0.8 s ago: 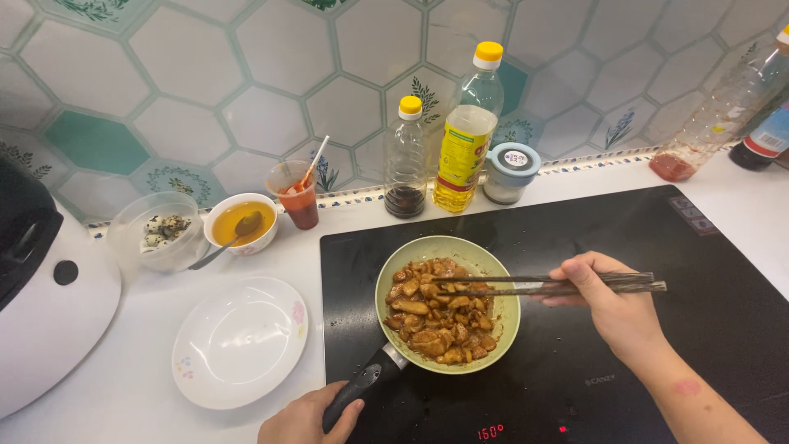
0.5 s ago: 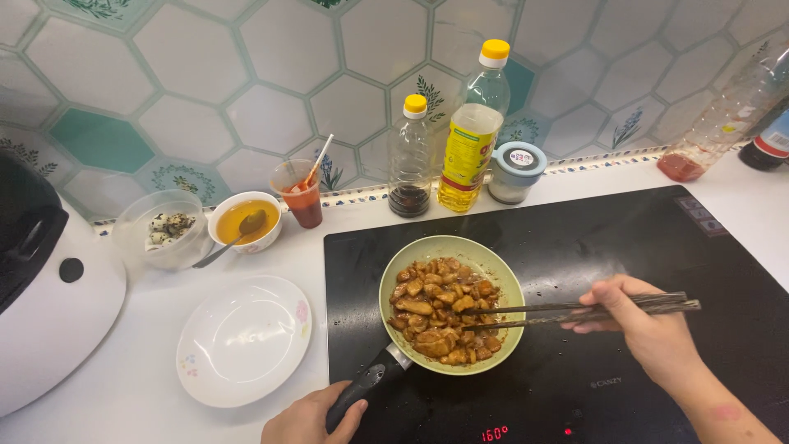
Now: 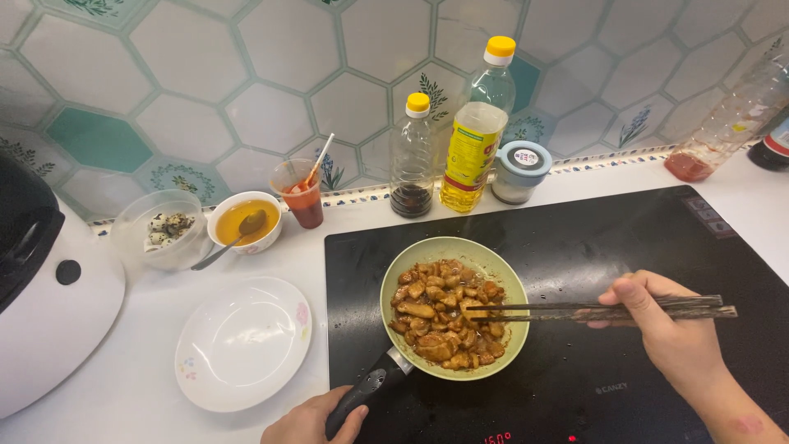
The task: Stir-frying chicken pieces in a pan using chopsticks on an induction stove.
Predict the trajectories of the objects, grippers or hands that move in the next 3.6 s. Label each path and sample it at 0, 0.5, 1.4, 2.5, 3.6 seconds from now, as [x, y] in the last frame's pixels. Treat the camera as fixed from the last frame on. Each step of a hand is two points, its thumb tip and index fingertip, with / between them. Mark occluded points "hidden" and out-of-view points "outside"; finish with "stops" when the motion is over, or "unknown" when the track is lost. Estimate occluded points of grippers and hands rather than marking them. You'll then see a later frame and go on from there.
pair of dark wooden chopsticks: [599, 311] [552, 332] [523, 281] [569, 296] [619, 292]
right hand: [624, 282]/[605, 301] [558, 320]/[556, 330] [526, 269]/[518, 276] [568, 287]/[560, 292] [642, 272]/[623, 283]

